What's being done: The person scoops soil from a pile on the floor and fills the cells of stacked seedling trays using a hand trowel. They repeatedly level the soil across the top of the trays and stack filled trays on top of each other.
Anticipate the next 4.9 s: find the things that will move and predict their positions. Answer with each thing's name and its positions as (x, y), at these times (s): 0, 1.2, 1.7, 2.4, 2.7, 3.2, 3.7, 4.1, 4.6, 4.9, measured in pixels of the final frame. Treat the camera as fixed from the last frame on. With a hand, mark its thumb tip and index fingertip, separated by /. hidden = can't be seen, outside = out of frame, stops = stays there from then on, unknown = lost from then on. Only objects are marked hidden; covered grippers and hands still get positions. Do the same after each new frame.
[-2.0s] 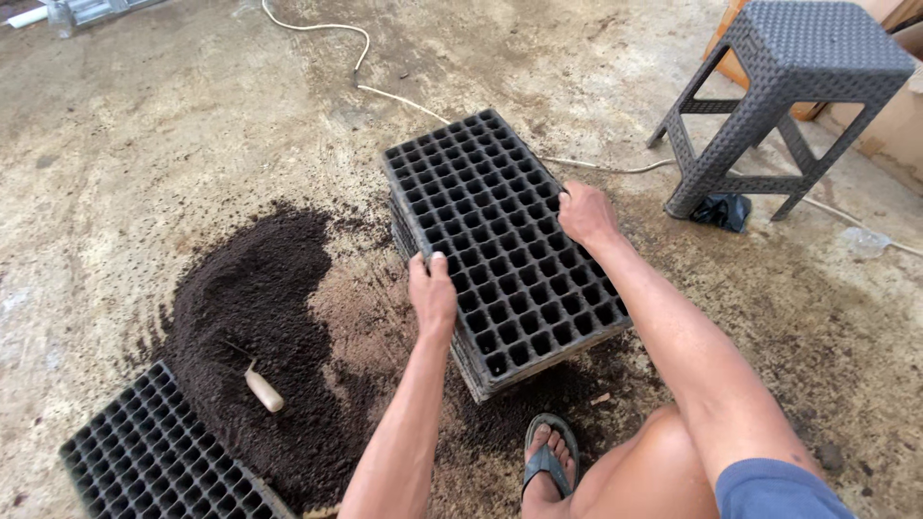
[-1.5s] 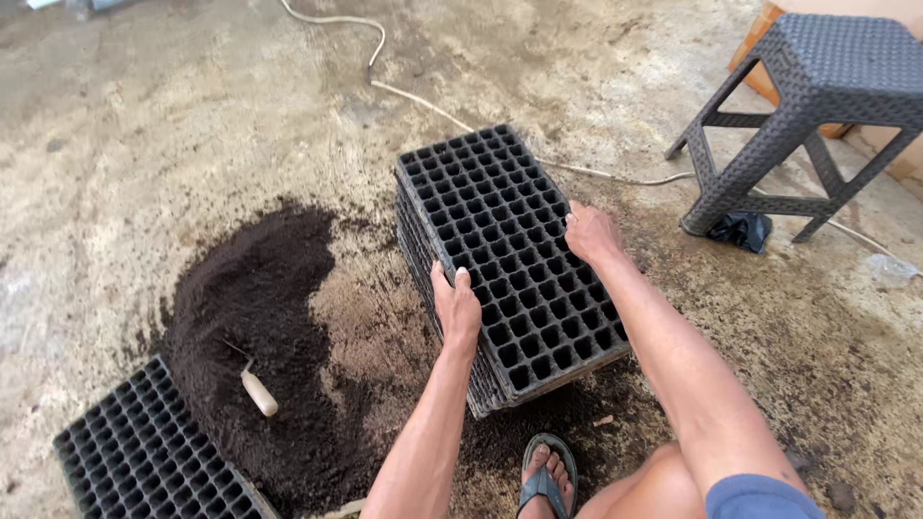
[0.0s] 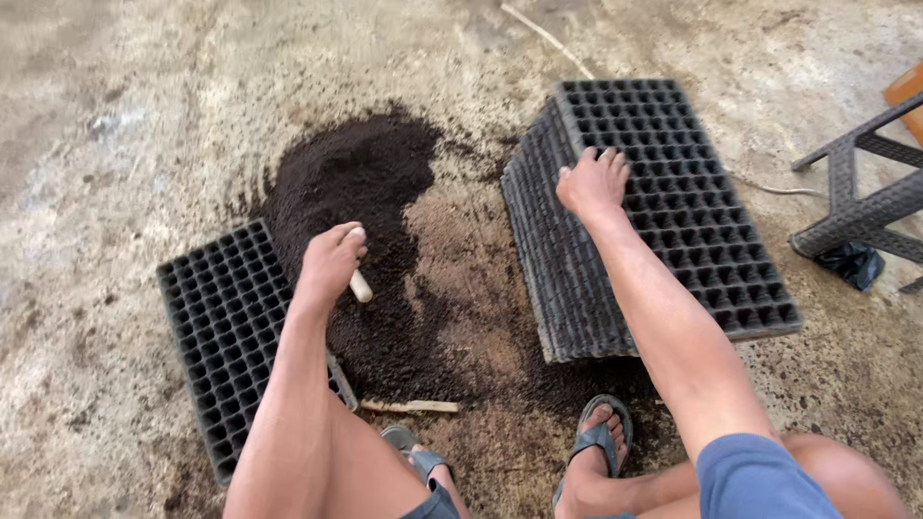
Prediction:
hand trowel with wooden handle: (355, 280) (424, 250) (380, 270) (472, 193) (604, 137) (703, 125) (731, 165) (716, 111) (729, 94) (716, 108)
left hand: (361, 232)/(362, 221) (257, 207)/(255, 198) (235, 206)/(234, 200) (283, 253)/(284, 247) (288, 255)/(295, 254) (311, 243)/(310, 242) (294, 250)/(291, 247) (281, 255)/(276, 251) stops
right hand: (562, 174)/(593, 155) (438, 284)/(441, 275) (381, 275)/(385, 275) (497, 213)/(497, 201) (622, 159)/(622, 160) (713, 164)/(710, 133) (735, 192)/(736, 184) (721, 157)/(723, 122) (726, 144)/(734, 116) (725, 147)/(727, 121)

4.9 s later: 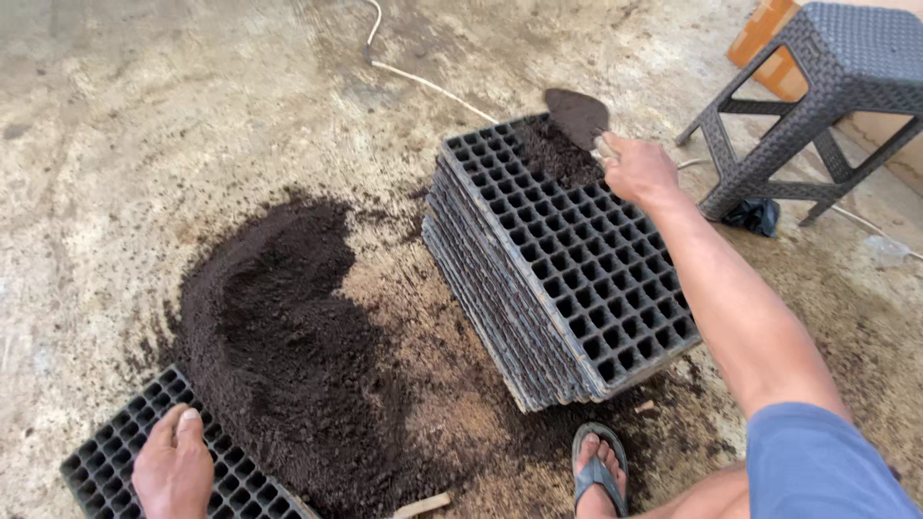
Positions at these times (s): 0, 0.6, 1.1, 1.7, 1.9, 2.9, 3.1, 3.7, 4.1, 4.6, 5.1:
hand trowel with wooden handle: (591, 133) (570, 136) (587, 137) (566, 136) (612, 142) (552, 171) (570, 140) (584, 153) (566, 156) (579, 152) (445, 187)
left hand: (189, 414)/(183, 407) (185, 418)/(181, 409) (186, 416)/(182, 410) (184, 413)/(177, 412) (184, 416)/(181, 410) (183, 425)/(179, 417) (179, 427)/(175, 419) (177, 430)/(175, 421) (181, 426)/(180, 418) (192, 419)/(187, 412) (212, 407)/(210, 396)
right hand: (613, 160)/(606, 134) (595, 159)/(581, 136) (592, 149)/(596, 148) (580, 140)/(589, 134) (615, 154)/(612, 155) (562, 184)/(567, 175) (571, 150)/(582, 143) (586, 168)/(580, 172) (566, 165)/(565, 165) (575, 159)/(567, 177) (464, 199)/(467, 217)

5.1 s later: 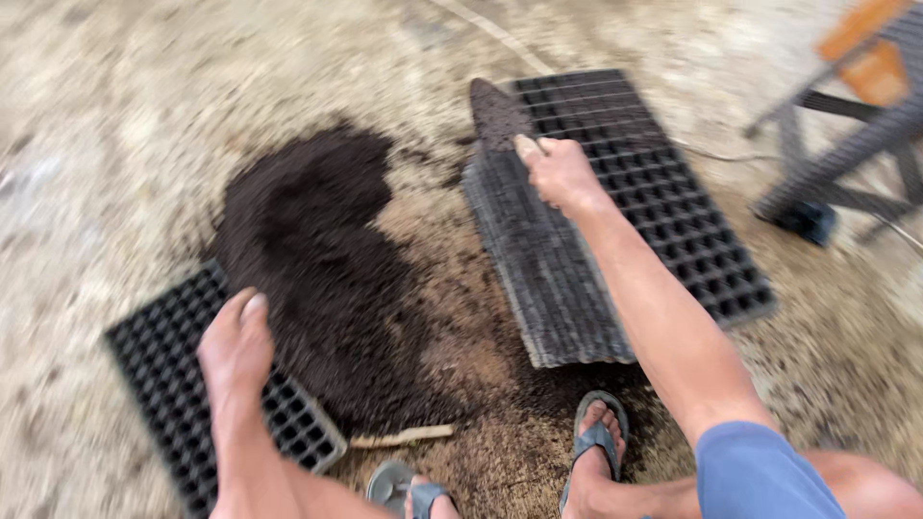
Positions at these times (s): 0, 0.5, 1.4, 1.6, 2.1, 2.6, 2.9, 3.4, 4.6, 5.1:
hand trowel with wooden handle: (511, 130) (361, 214) (352, 294) (362, 283) (510, 141) (654, 97) (625, 142) (678, 96) (583, 110) (574, 100)
left hand: (256, 303)/(254, 294) (267, 297)/(263, 286) (206, 308)/(215, 296) (223, 301)/(229, 290) (277, 293)/(282, 284) (296, 280)/(298, 276) (281, 286)/(281, 281) (271, 290)/(272, 283) (262, 298)/(262, 289) (261, 298)/(262, 291)
right hand: (526, 146)/(526, 165) (393, 245)/(399, 239) (362, 301)/(370, 310) (384, 292)/(386, 299) (526, 165)/(530, 195) (672, 164)/(655, 133) (664, 184)/(647, 157) (683, 116)/(686, 107) (622, 143)/(598, 124) (629, 130)/(604, 111)

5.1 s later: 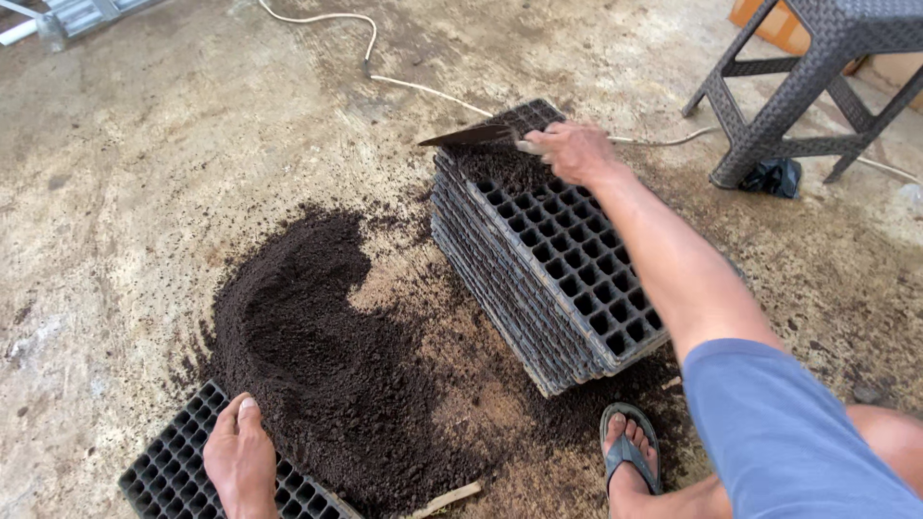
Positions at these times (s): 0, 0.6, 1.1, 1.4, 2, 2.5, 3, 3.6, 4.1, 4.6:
hand trowel with wooden handle: (498, 138) (588, 153) (557, 160) (499, 142) (592, 155) (583, 212) (512, 148) (587, 186) (569, 226) (543, 185)
left hand: (247, 404)/(249, 396) (253, 399)/(253, 392) (248, 410)/(247, 404) (246, 412)/(244, 404) (251, 405)/(251, 399) (258, 404)/(258, 397) (260, 405)/(259, 398) (257, 405)/(257, 399) (263, 401)/(263, 393) (250, 424)/(250, 414)
right hand: (555, 150)/(528, 140) (626, 212)/(599, 177) (594, 203)/(583, 176) (548, 165)/(525, 145) (640, 184)/(622, 165) (617, 267)/(611, 235) (553, 180)/(553, 160) (645, 204)/(632, 187) (629, 282)/(605, 255) (598, 218)/(588, 194)

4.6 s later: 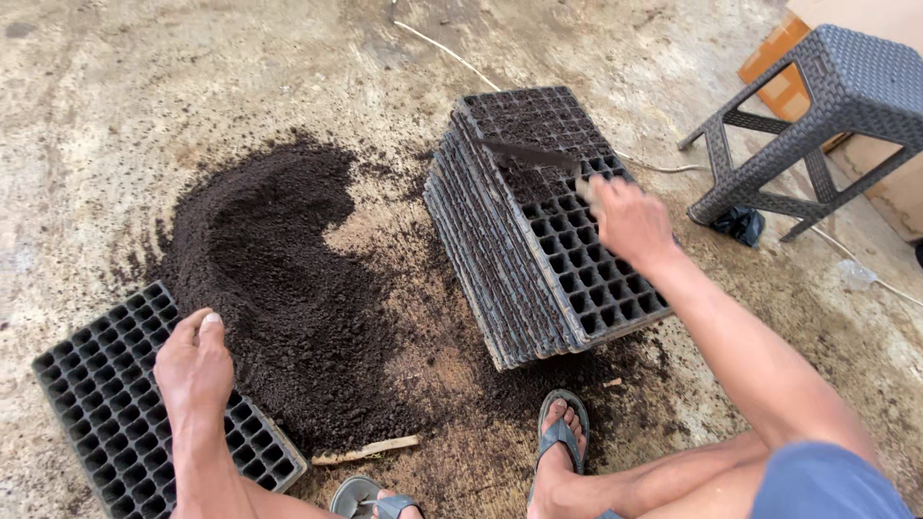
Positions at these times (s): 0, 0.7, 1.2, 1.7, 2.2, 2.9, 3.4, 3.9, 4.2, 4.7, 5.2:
hand trowel with wooden handle: (557, 161) (537, 146) (531, 172) (515, 176) (533, 171) (576, 158) (562, 143) (547, 144) (580, 134) (567, 117) (395, 160)
left hand: (212, 320)/(212, 313) (184, 328)/(187, 320) (145, 349)/(148, 338) (10, 446)/(9, 421) (37, 437)/(35, 421) (76, 401)/(80, 379) (95, 375)/(100, 357) (124, 355)/(116, 341) (132, 364)/(118, 343) (150, 329)/(139, 312) (163, 324)/(150, 305)
right hand: (599, 205)/(595, 181) (557, 153)/(557, 156) (552, 188)/(557, 188) (535, 190)/(537, 205) (558, 193)/(562, 201) (582, 173)/(585, 185) (572, 155)/(568, 176) (561, 151)/(571, 172) (585, 163)/(591, 177) (572, 146)/(579, 159) (416, 206)/(422, 194)

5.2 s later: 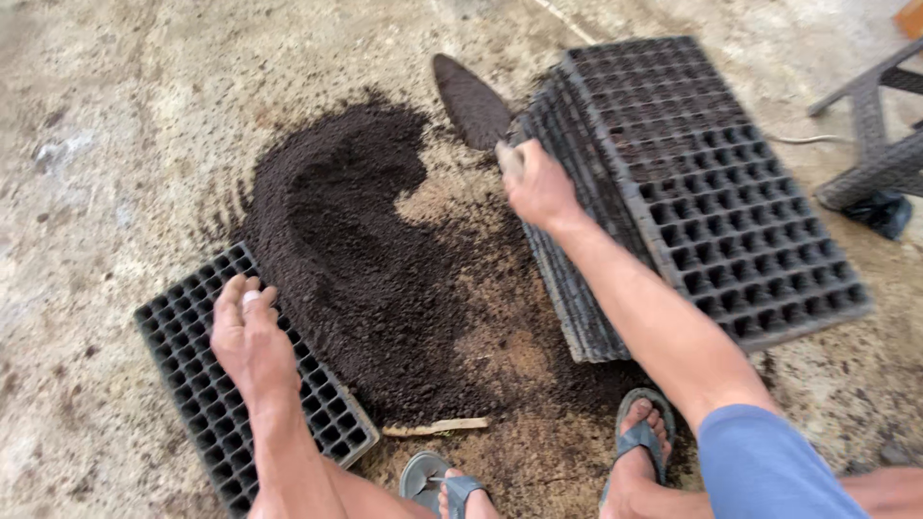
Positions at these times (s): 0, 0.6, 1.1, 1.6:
hand trowel with wooden handle: (487, 124) (475, 215) (389, 290) (431, 263)
left hand: (253, 297)/(240, 276) (276, 252)/(263, 232) (256, 256)/(243, 236) (264, 271)/(250, 250)
right hand: (507, 178)/(514, 164) (477, 245)/(480, 244) (395, 296)/(396, 296) (451, 298)/(451, 287)

